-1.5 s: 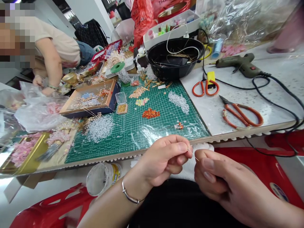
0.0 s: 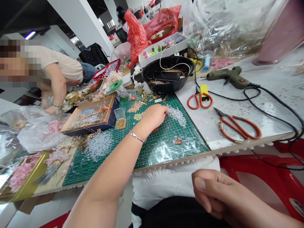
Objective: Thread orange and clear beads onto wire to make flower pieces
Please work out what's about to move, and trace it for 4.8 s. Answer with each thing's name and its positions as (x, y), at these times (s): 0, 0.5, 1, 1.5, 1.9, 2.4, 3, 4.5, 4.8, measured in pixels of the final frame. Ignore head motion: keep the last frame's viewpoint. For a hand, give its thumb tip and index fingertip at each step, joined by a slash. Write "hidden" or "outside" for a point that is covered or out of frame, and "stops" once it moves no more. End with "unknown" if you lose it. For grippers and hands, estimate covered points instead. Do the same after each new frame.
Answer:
clear bead: hidden hidden (183, 171) (183, 180) (180, 180) (181, 181) hidden hidden hidden
left hand: (162, 114)/(166, 118) (163, 115)/(169, 114) (185, 171)/(180, 165) (185, 182)/(178, 167) (184, 182)/(176, 168) (185, 184)/(177, 169) (175, 186)/(184, 187) (146, 136)/(149, 137) (165, 162)/(163, 160)
right hand: (194, 179)/(209, 209) (190, 193)/(207, 222) (195, 185)/(215, 220) (189, 184)/(209, 219) (187, 186)/(208, 219) (185, 185)/(207, 217) (181, 183)/(183, 193) (178, 173)/(196, 196) (183, 175)/(201, 201)

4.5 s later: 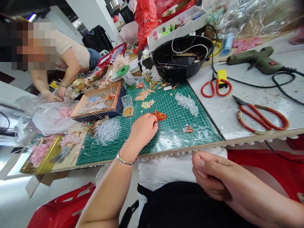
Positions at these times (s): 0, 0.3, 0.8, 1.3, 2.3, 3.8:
thin wire with beaded flower sprig: hidden hidden (199, 159) (196, 169) hidden (203, 171)
orange bead: hidden (179, 147) (192, 162) (195, 168) hidden hidden
left hand: (155, 123)/(158, 125) (179, 146)/(175, 146) (197, 168)/(189, 163) (197, 173)/(198, 169) (169, 148)/(171, 147) (201, 167)/(194, 170)
right hand: (193, 158)/(210, 181) (198, 160)/(217, 186) (202, 166)/(224, 194) (198, 164)/(216, 194) unknown

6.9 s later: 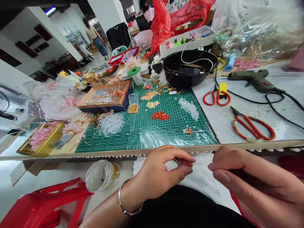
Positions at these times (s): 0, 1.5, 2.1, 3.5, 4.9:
thin wire with beaded flower sprig: (186, 164) (192, 175) (192, 178) (195, 181) (199, 182)
orange bead: (190, 165) (198, 175) (198, 178) (202, 184) (204, 184)
left hand: (196, 169)/(196, 164) (201, 181)/(203, 174) (200, 188)/(202, 175) (208, 197)/(198, 175) (200, 185)/(204, 173)

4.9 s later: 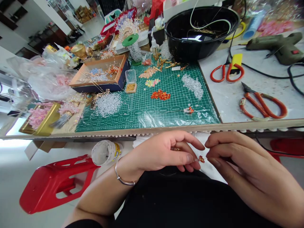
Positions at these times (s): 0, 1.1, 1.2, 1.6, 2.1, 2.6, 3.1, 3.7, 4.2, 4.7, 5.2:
left hand: (197, 160)/(202, 149) (202, 168)/(200, 145) (203, 169)/(200, 146) (202, 167)/(199, 145) (199, 162)/(200, 146) (198, 162)/(201, 145) (198, 163)/(201, 145) (199, 164)/(202, 146) (199, 164)/(202, 146) (201, 162)/(202, 144) (201, 161)/(202, 143)
right hand: (212, 157)/(207, 161) (213, 159)/(211, 165) (213, 159)/(211, 165) (211, 158)/(211, 165) (212, 158)/(209, 163) (207, 156)/(208, 165) (212, 159)/(208, 164) (214, 160)/(209, 164) (215, 160)/(210, 165) (210, 159)/(208, 164) (215, 162)/(206, 157)

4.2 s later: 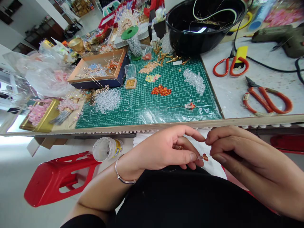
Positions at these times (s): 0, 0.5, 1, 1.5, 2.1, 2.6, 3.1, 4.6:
left hand: (201, 159)/(204, 141) (203, 158)/(204, 139) (203, 156)/(204, 138) (203, 159)/(202, 140) (200, 157)/(204, 143) (207, 166)/(204, 144) (207, 161)/(203, 142) (201, 164)/(200, 145)
right hand: (217, 155)/(212, 160) (212, 155)/(210, 159) (217, 157)/(208, 152) (213, 151)/(205, 152) (214, 147)/(207, 150) (215, 147)/(206, 149) (217, 149)/(204, 143) (208, 158)/(205, 162)

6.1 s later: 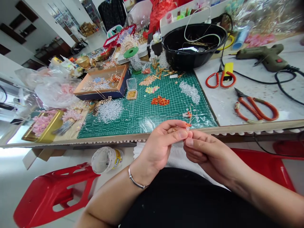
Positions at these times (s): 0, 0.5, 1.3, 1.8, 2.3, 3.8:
thin wire with beaded flower sprig: (186, 128) (184, 124) (187, 129) (194, 143) hidden hidden
left hand: (189, 133)/(185, 126) (186, 128)/(181, 122) (190, 133)/(182, 118) (194, 153)/(198, 132) (197, 166)/(194, 167) (191, 86)/(190, 89)
right hand: (184, 140)/(190, 148) (187, 156)/(182, 147) (198, 160)/(185, 159) (195, 146)/(195, 145) (206, 166)/(190, 139) (219, 124)/(221, 135)

